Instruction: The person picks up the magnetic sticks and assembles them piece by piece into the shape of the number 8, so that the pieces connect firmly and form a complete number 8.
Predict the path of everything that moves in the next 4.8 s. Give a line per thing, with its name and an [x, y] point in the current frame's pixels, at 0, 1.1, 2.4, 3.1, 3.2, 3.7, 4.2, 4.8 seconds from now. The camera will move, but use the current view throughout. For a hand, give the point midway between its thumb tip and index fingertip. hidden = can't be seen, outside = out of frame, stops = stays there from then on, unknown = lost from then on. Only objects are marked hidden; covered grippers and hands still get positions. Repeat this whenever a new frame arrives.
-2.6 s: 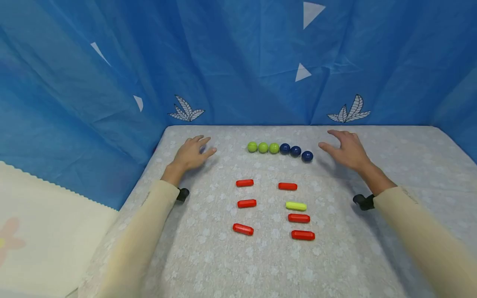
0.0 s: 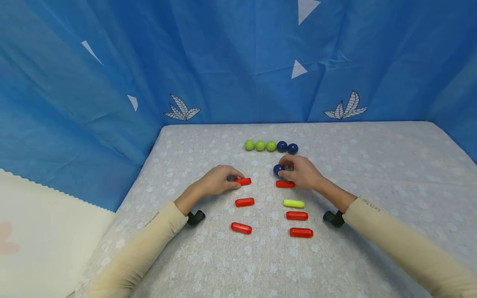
red magnetic stick: [243, 181] [250, 173] [265, 171] stops
left hand: [242, 184] [249, 175] [264, 172] [262, 167] [260, 162] [250, 140] [251, 143] [247, 150]

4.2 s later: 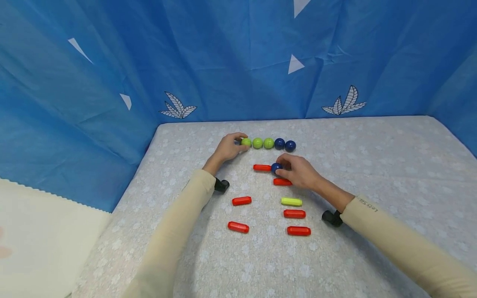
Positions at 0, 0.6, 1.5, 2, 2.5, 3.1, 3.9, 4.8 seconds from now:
lime green magnetic ball: [246, 143] [243, 149] [246, 166] stops
red magnetic stick: [241, 200] [241, 200] [241, 200] [241, 200] [241, 200] [241, 200] [242, 201] [242, 185]
left hand: [248, 141] [244, 148] [247, 166] [248, 168] [248, 168] [247, 167] [243, 197] [242, 185]

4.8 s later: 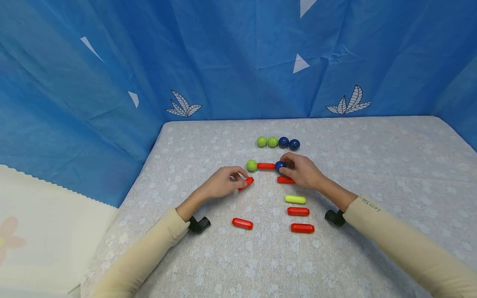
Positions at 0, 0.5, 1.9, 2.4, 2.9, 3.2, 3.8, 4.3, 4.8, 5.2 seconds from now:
lime green magnetic ball: [262, 142] [262, 142] [262, 142] [262, 142] [262, 142] [262, 142] [261, 141] [257, 144] [250, 162] [248, 190]
left hand: [247, 183] [246, 174] [250, 175] [251, 148] [262, 136] [262, 140] [261, 140] [257, 142] [251, 161] [248, 190]

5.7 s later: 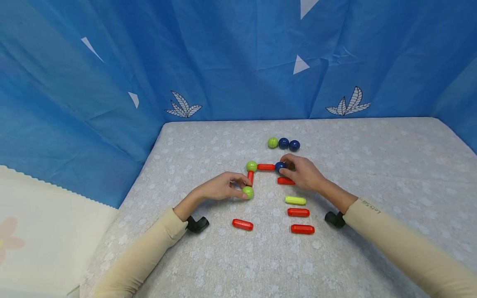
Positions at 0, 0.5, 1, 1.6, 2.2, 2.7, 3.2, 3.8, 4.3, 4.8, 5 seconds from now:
red magnetic stick: [286, 180] [286, 180] [286, 180] [286, 180] [286, 180] [286, 180] [286, 180] [286, 181] [276, 184] [265, 192] [264, 193]

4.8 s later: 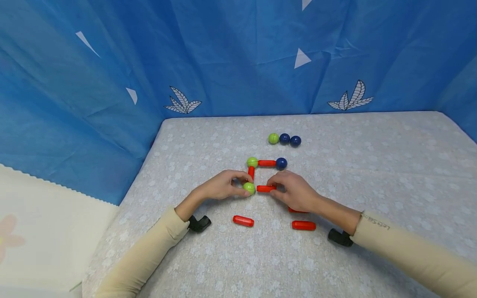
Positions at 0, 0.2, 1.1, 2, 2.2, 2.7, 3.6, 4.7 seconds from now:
dark blue magnetic ball: [295, 141] [295, 141] [295, 141] [295, 141] [296, 141] [295, 142] [281, 188] [280, 190]
right hand: [269, 192] [267, 193] [268, 187] [296, 139] [296, 140] [296, 141] [281, 190] [286, 194]

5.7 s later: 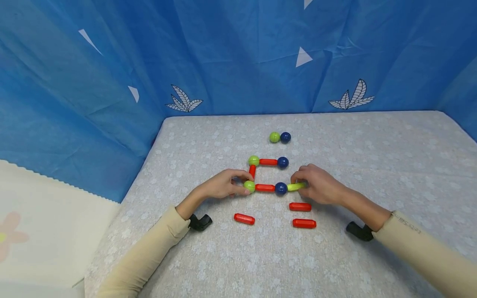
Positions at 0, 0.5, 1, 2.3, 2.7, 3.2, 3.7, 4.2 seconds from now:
yellow-green magnetic stick: [297, 186] [295, 181] [293, 179] [282, 174] stops
left hand: [252, 189] [252, 189] [252, 189] [252, 189] [252, 189] [252, 189] [243, 190] [250, 220]
right hand: [297, 190] [293, 183] [288, 182] [278, 180] [278, 181] [278, 192] stops

